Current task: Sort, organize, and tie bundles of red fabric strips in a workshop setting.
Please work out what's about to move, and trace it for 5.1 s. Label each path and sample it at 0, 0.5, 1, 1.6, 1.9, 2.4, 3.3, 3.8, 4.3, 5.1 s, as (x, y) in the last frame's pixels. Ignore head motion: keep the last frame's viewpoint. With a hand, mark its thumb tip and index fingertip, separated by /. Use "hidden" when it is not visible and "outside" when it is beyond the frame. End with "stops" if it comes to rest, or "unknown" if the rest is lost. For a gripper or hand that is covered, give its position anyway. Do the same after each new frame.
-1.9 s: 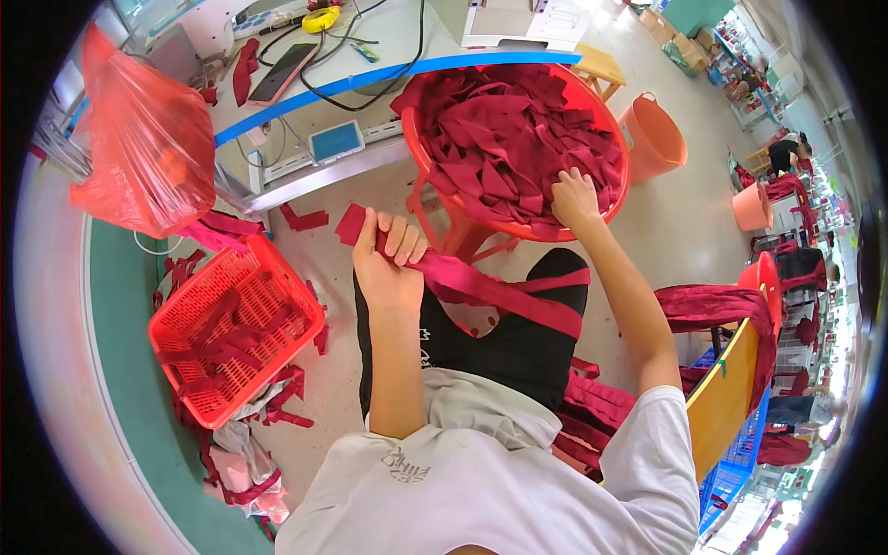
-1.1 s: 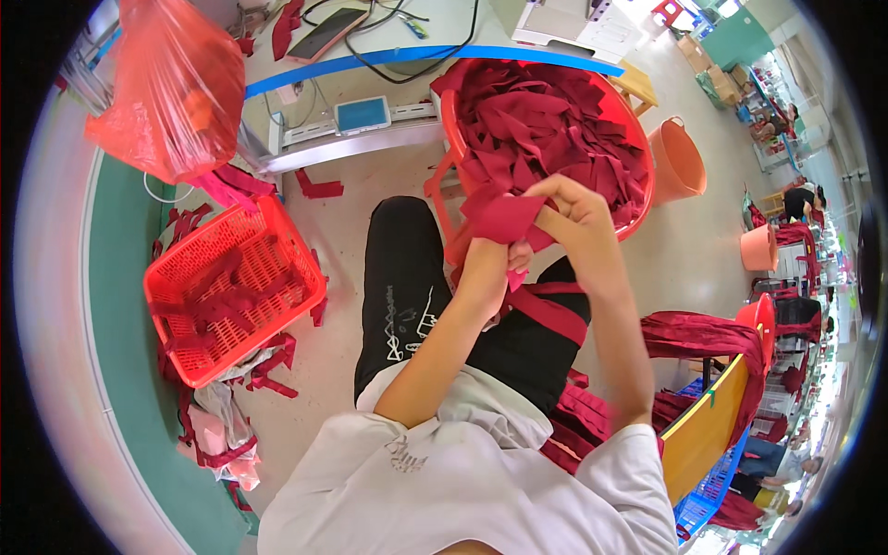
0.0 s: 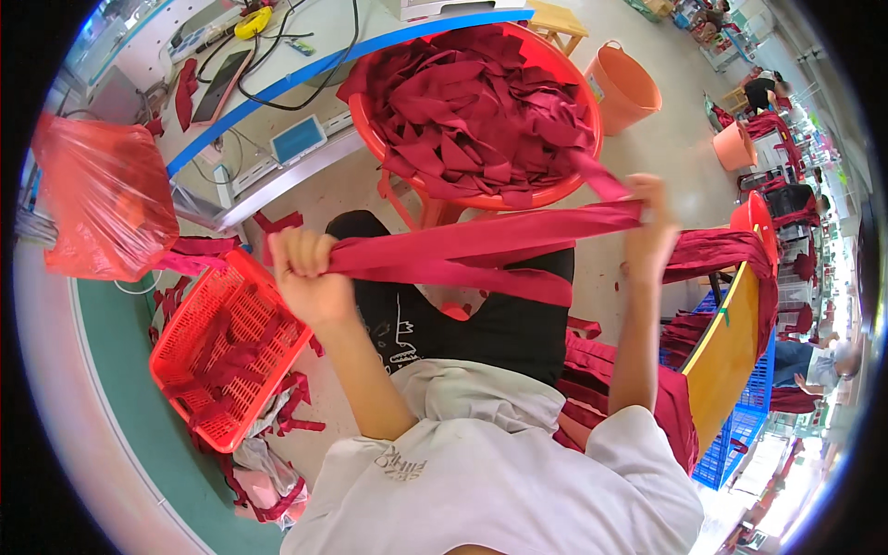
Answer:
bundle of red fabric strips: (423, 264) (378, 304) (385, 309) (418, 287) (412, 287) (468, 295) (509, 286) (493, 290) (496, 289) (506, 269)
red fabric strip: (583, 219) (608, 311) (536, 353) hidden hidden hidden hidden hidden hidden hidden
red fabric strip: hidden hidden hidden (572, 145) (575, 113) (598, 83) (579, 240) (564, 229) (681, 152) (611, 153)
left hand: (270, 235)/(284, 267) (192, 326)/(207, 344) (209, 326)/(221, 342) (281, 232)/(295, 252) (283, 226)/(300, 245) (416, 197)/(442, 211) (510, 238)/(492, 258) (571, 343)/(568, 326) (557, 320)/(558, 315) (523, 232)/(514, 231)
right hand: (627, 206)/(632, 185) (776, 254)/(768, 246) (751, 287)/(749, 287) (570, 138)/(583, 107) (571, 112)/(568, 109) outside (623, 273)/(617, 268) (547, 176)/(535, 154) (699, 14)/outside (608, 106)/(581, 84)

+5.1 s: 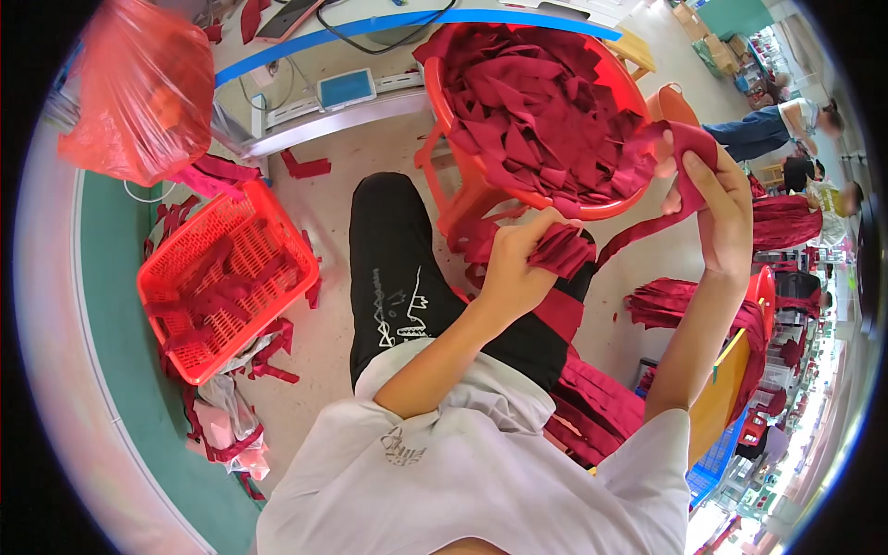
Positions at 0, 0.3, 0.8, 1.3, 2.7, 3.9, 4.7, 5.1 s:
bundle of red fabric strips: (552, 271) (554, 270) (562, 260) (565, 256) (522, 277) (512, 287) (483, 279) (478, 271)
red fabric strip: (680, 194) (676, 183) (580, 267) hidden hidden hidden hidden hidden
red fabric strip: hidden hidden hidden hidden hidden hidden (569, 148) (551, 95)
left hand: (577, 241)/(569, 237) (570, 236)/(561, 233) (559, 252)/(569, 226) (562, 241)/(568, 225) (440, 164)/(433, 199) (364, 155)/(373, 178) (381, 166)/(394, 189) (405, 169)/(416, 192)
right hand: (691, 152)/(671, 124) (711, 229)/(680, 195) (567, 289)/(555, 286) (565, 282)/(554, 280) (594, 300)/(598, 294) (577, 188)/(577, 183) (574, 149)/(575, 150) (570, 96)/(558, 89)

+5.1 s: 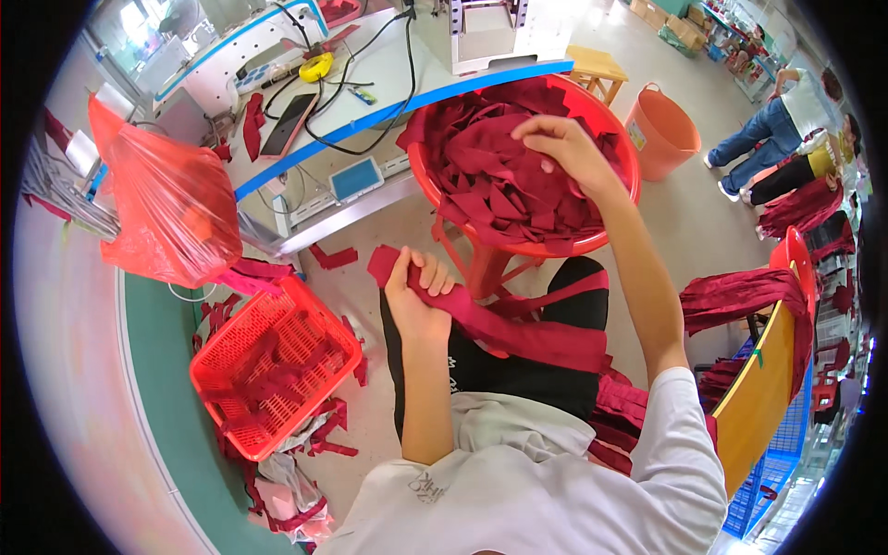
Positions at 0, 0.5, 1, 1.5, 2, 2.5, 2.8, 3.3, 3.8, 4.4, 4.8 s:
bundle of red fabric strips: (486, 323) (546, 331) (537, 320) (535, 322) (528, 334) (533, 331) (532, 323) (523, 317) (532, 314) (470, 322) (481, 323)
red fabric strip: (516, 150) (615, 210) (628, 329) (576, 297) (631, 217) (657, 201) (584, 182) (505, 273) (523, 292) (654, 325) hidden
left hand: (406, 250)/(419, 267) (496, 245)/(530, 269) (466, 264)/(479, 274) (578, 368)/(581, 340) (612, 355)/(600, 356) (595, 349)/(587, 347) (492, 241)/(515, 261) (449, 237)/(509, 240) (496, 245)/(522, 251) (305, 289)/(314, 307) (332, 265)/(341, 283)
right hand: (533, 145)/(521, 143) (666, 280)/(638, 245) (702, 341)/(718, 321) (621, 316)/(598, 316) (612, 148)/(589, 144) (665, 7)/(633, 6) (579, 126)/(552, 110) (524, 285)/(511, 286) (534, 300)/(531, 307) (777, 305)/(776, 301) (677, 245)/(676, 245)

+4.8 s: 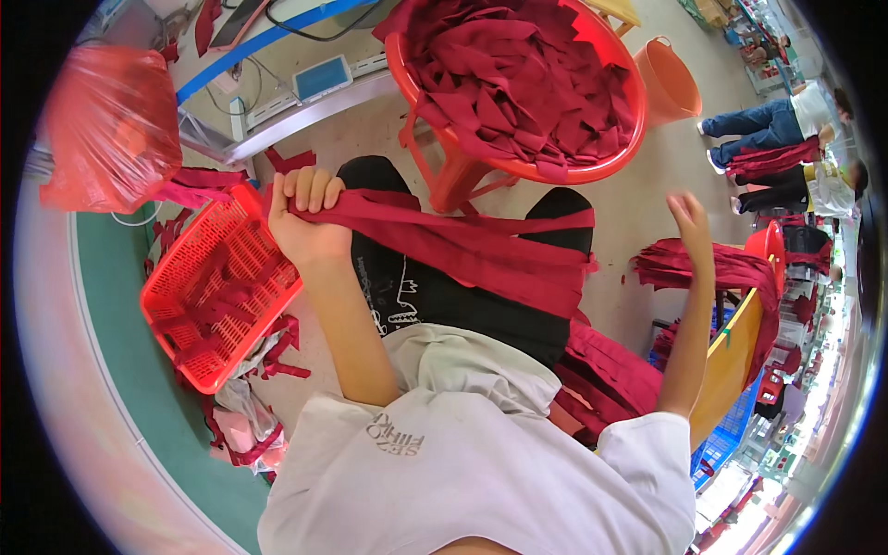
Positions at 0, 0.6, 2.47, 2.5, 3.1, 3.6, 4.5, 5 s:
bundle of red fabric strips: (451, 250) (450, 253) (490, 251) (487, 251) (472, 259) (471, 260) (490, 256) (471, 243)
red fabric strip: hidden (551, 120) (614, 248) (622, 248) (477, 212) (472, 210) (490, 216) hidden
left hand: (275, 173)/(285, 195) (296, 173)/(309, 201) (384, 138)/(401, 155) (387, 136)/(406, 154) (443, 154)/(461, 162) (428, 146)/(458, 160) (453, 155)/(490, 177) (335, 151)/(349, 185)
right hand: (672, 201)/(670, 200) (556, 101)/(563, 94) (742, 314)/(743, 308) (738, 313)/(738, 307) (490, 245)/(497, 205) (515, 233)/(514, 230) (502, 225)/(500, 230) (569, 274)/(572, 262)

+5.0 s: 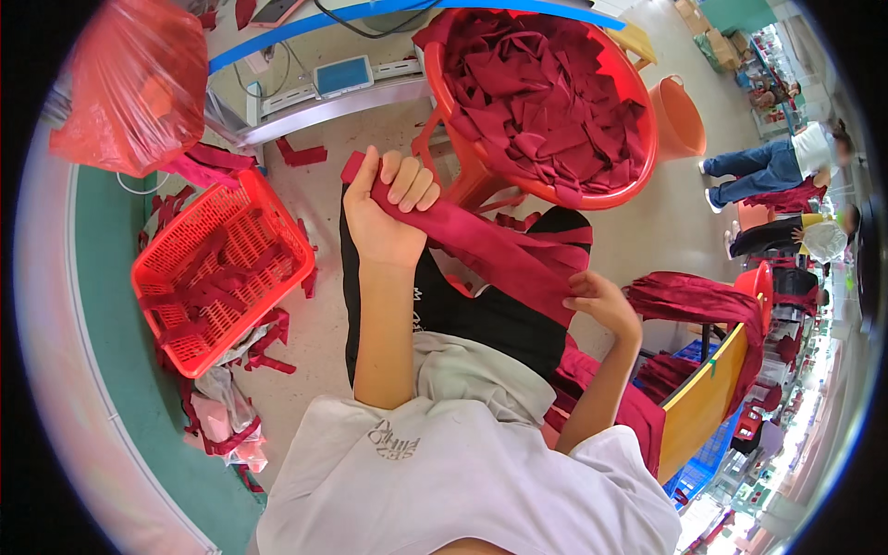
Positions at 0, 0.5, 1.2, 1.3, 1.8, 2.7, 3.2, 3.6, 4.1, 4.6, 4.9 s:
bundle of red fabric strips: (493, 253) (493, 260) (504, 264) (510, 266) (520, 283) (548, 287) (517, 276) (524, 276) (496, 257) (470, 250) (438, 259)
red fabric strip: hidden (542, 145) (681, 58) (691, 59) (560, 287) (542, 216) (530, 183) (527, 221) (519, 248) (591, 324) (601, 370)
left hand: (370, 148)/(381, 183) (380, 147)/(389, 182) (420, 153)/(428, 180) (436, 156)/(449, 180) (435, 156)/(484, 175) (568, 248)/(559, 241) (465, 156)/(537, 185) (530, 191)/(541, 192) (421, 149)/(440, 185) (310, 160)/(315, 193) (224, 215)/(233, 242)
right hand: (570, 293)/(572, 282) (549, 133)/(552, 136) unknown

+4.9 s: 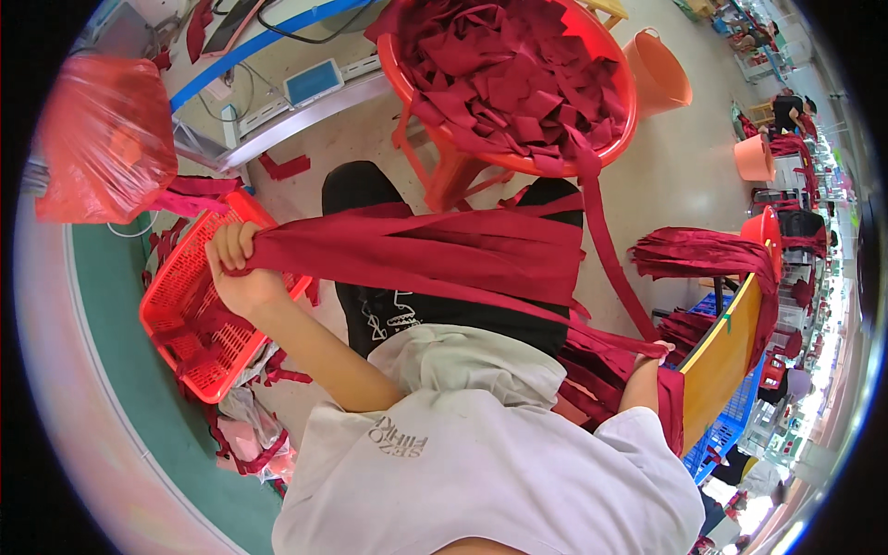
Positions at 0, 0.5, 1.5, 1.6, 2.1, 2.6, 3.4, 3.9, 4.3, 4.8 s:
bundle of red fabric strips: (423, 250) (440, 252) (474, 259) (477, 257) (504, 254) (515, 258) (487, 263) (493, 267) (492, 264) (497, 270)
red fabric strip: hidden hidden (652, 26) (683, 7) (512, 179) (537, 189) (488, 234) (482, 198) (491, 209) (510, 214)
left hand: (208, 244)/(221, 267) (234, 197)/(250, 224) (371, 149)/(380, 183) (380, 148)/(389, 181) (441, 160)/(469, 150) (447, 170)/(453, 182) (373, 167)/(413, 163) (432, 152)/(467, 175) (468, 152)/(467, 165) (479, 157)/(482, 160)
right hand: (656, 328)/(648, 329) (640, 243)/(638, 245) unknown

